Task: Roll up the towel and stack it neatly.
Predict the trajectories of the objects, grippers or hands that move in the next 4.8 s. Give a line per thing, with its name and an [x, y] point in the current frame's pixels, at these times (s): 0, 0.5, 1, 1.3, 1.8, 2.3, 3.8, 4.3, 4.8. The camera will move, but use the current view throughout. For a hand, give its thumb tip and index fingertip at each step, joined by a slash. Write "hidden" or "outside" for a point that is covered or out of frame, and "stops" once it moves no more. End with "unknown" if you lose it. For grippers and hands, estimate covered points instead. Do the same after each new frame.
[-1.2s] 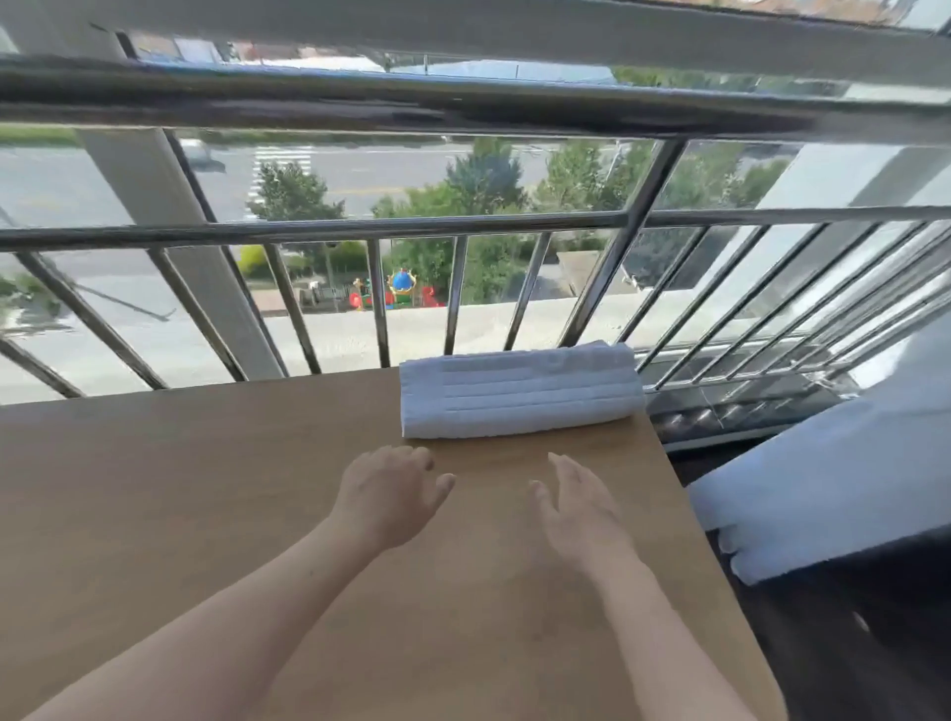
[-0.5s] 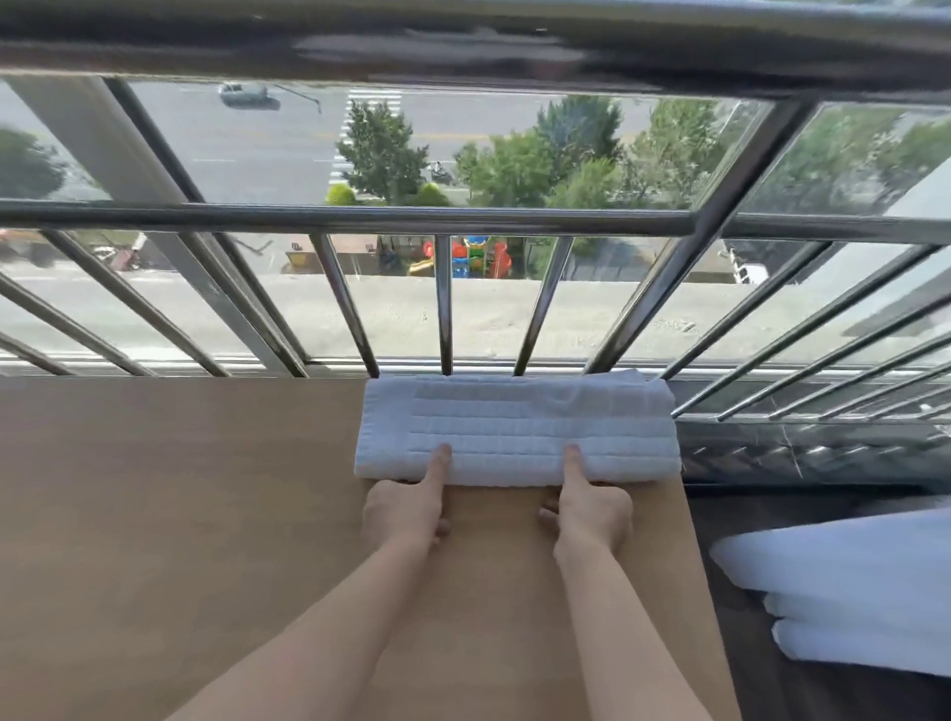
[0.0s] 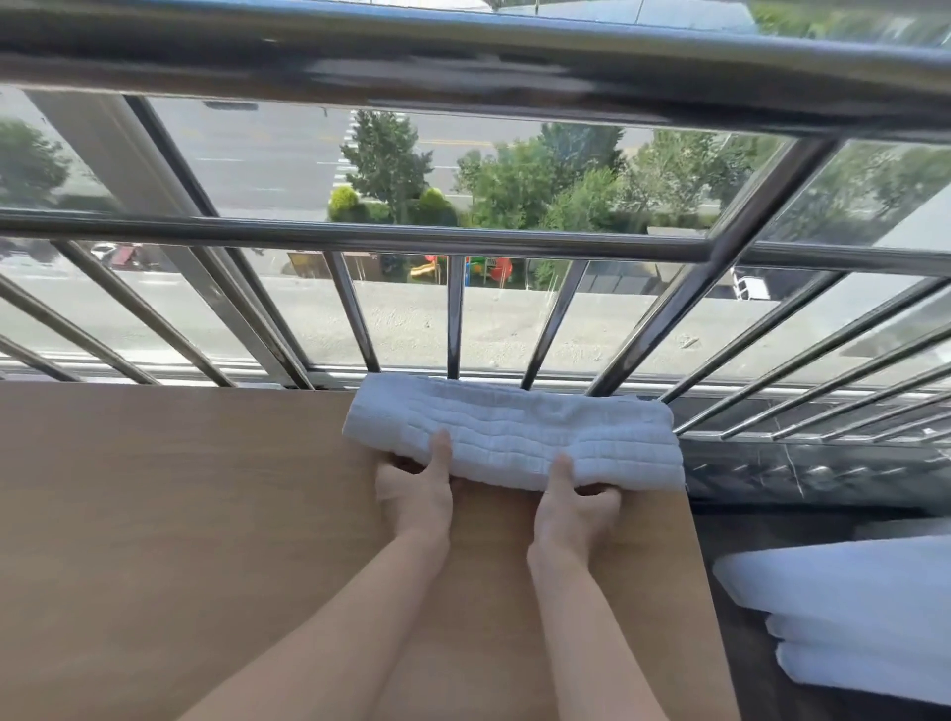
folded white textured towel: [514, 437] [344, 486] outside outside outside outside outside outside outside
left hand: [444, 431]/[422, 452] [270, 455]/[251, 469] outside outside unknown
right hand: [558, 453]/[576, 473] [417, 480]/[451, 477] outside outside outside outside outside outside outside

